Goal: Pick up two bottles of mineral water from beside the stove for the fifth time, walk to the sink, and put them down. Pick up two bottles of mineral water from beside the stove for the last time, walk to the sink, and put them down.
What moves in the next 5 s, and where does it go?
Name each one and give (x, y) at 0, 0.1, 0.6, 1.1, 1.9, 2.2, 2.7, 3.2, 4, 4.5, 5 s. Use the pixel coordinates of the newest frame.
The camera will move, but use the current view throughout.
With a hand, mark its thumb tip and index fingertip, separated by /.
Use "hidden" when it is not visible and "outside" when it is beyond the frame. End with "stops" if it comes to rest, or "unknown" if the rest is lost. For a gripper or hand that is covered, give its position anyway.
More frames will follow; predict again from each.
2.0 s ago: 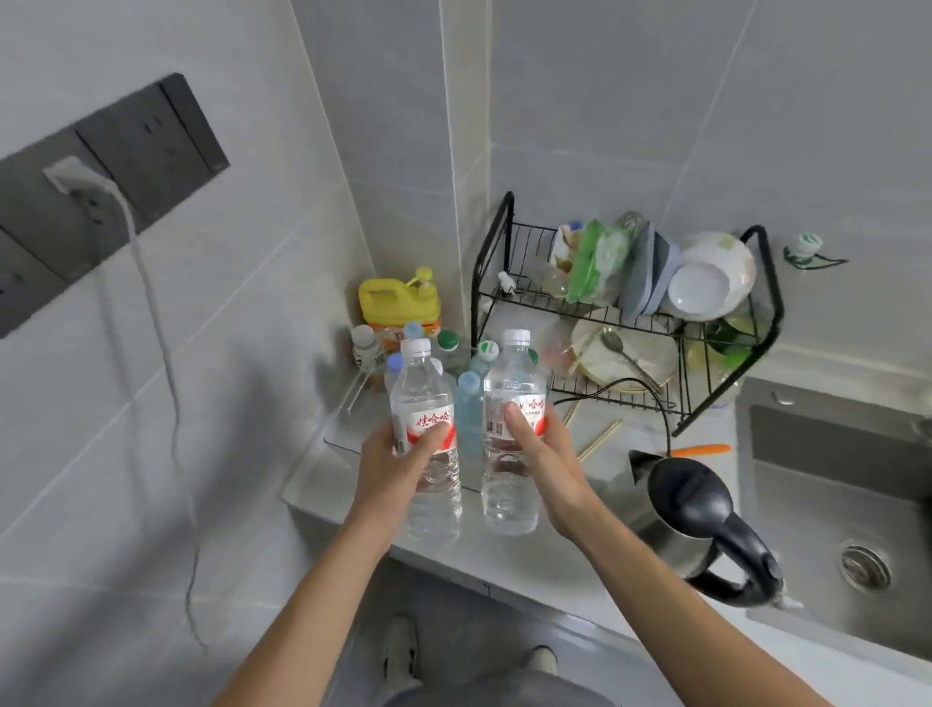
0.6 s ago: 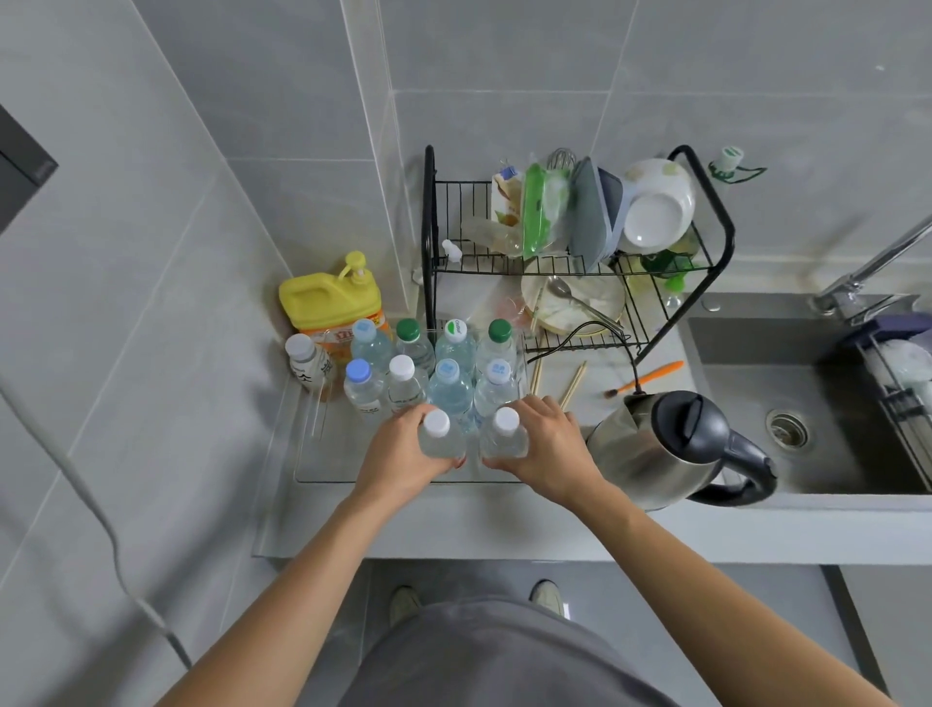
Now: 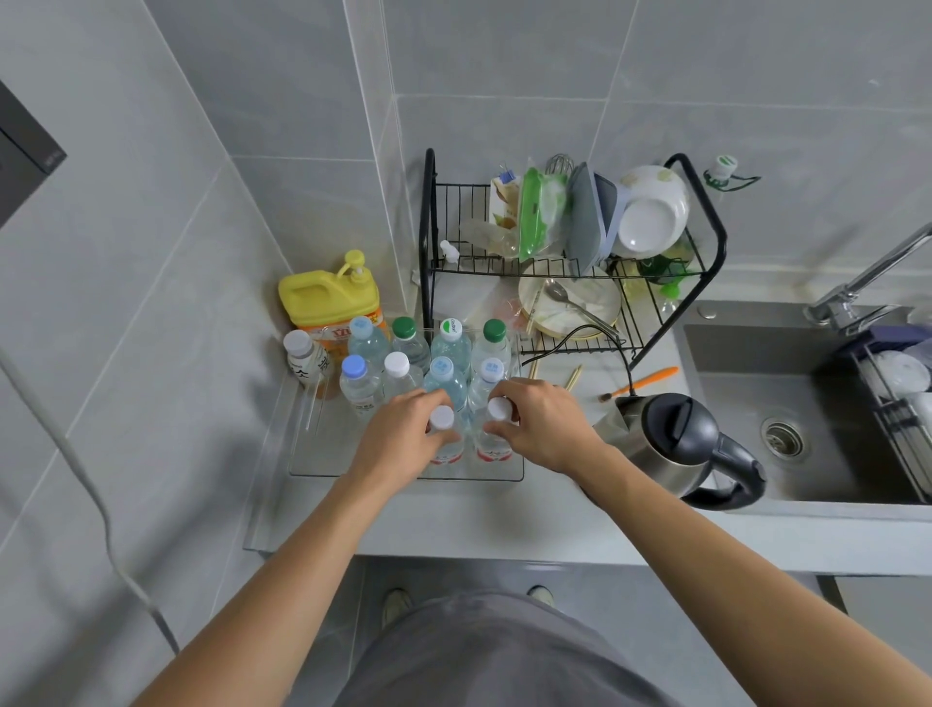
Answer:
left hand: (461, 433)/(445, 419) (460, 430)/(448, 415) (464, 433)/(453, 412) (457, 419)/(443, 395) outside outside unknown
right hand: (485, 424)/(498, 405) (488, 424)/(499, 404) (486, 426)/(499, 408) (485, 431)/(504, 400) outside outside unknown

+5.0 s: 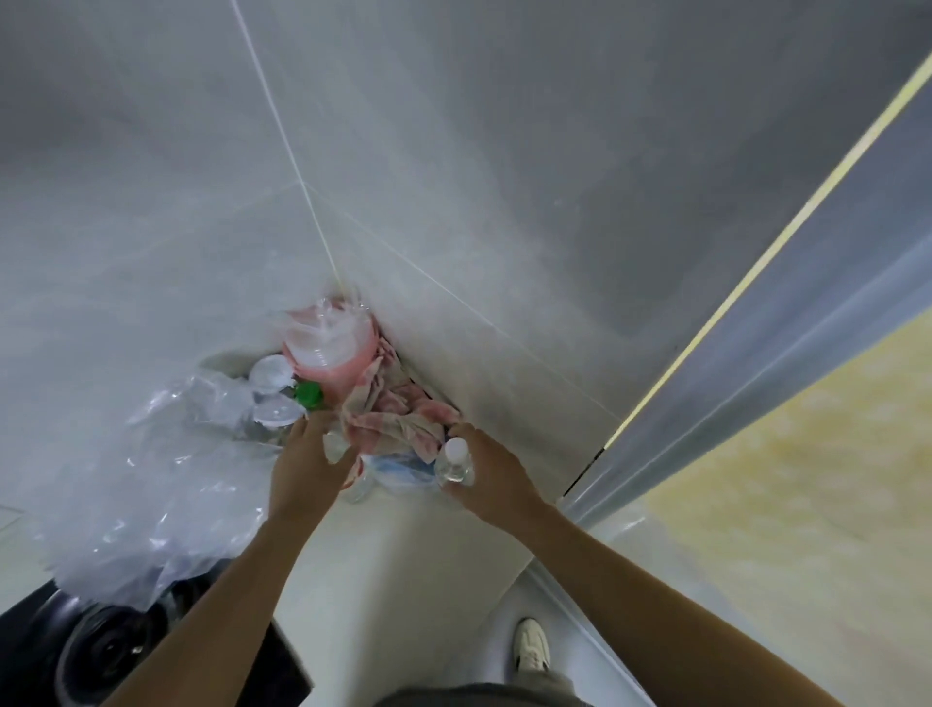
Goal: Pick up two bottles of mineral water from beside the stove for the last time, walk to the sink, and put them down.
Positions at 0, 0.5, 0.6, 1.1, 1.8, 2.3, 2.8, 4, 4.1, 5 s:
clear water bottle with red-white label: (345, 461) (339, 474) (344, 491) (354, 550) (337, 573) outside hidden hidden hidden hidden
clear water bottle with red-white label: (454, 464) (457, 493) (455, 507) (454, 539) (453, 526) (348, 658) outside hidden hidden hidden
left hand: (361, 447)/(338, 427) (368, 484)/(343, 466) (374, 500)/(353, 481) (386, 572)/(362, 536) (376, 588)/(347, 561) outside unknown
right hand: (443, 486)/(453, 444) (441, 520)/(454, 467) (436, 536)/(450, 481) (423, 577)/(448, 511) (427, 564)/(447, 516) (300, 672)/(308, 662) unknown

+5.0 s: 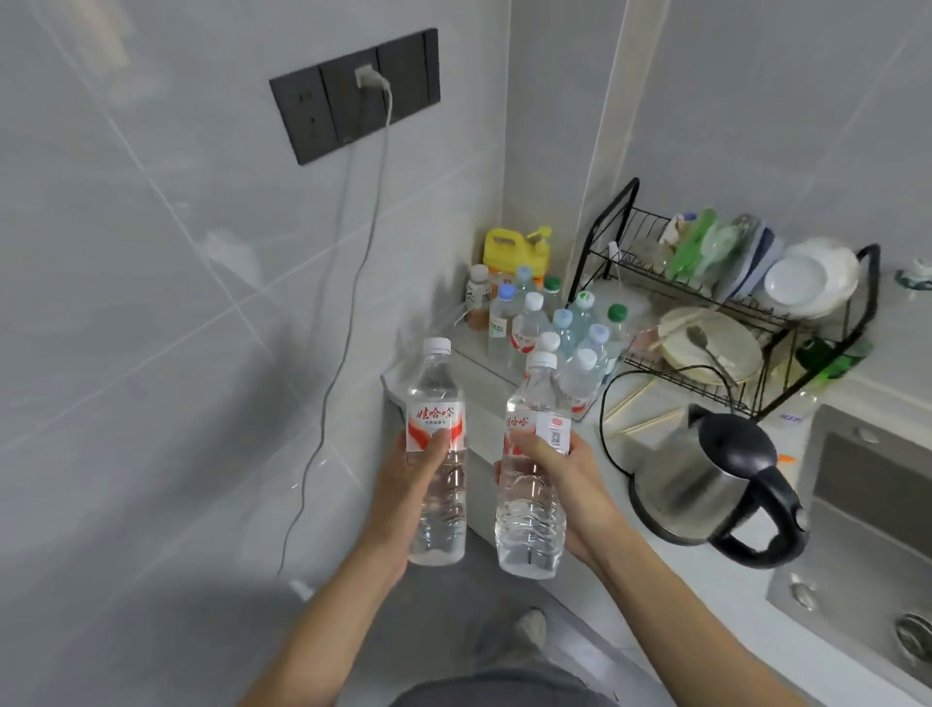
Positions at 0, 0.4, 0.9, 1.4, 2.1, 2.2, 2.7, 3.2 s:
clear water bottle with red-white label: (435, 453) (459, 325) (472, 288) (478, 321) (482, 324) stops
clear water bottle with red-white label: (533, 466) (532, 338) (509, 284) (505, 322) (511, 339) stops
left hand: (448, 434)/(451, 431) (473, 305)/(462, 307) (485, 300)/(472, 277) (486, 339)/(486, 315) (491, 324)/(482, 312) (493, 325)/(484, 311) (488, 322)/(494, 309) (476, 330)/(498, 300)
right hand: (508, 437)/(516, 435) (509, 316)/(536, 295) (493, 286)/(511, 266) (489, 331)/(516, 315) (510, 334)/(521, 323) (511, 336)/(521, 324) (514, 336)/(527, 325) (508, 342)/(525, 322)

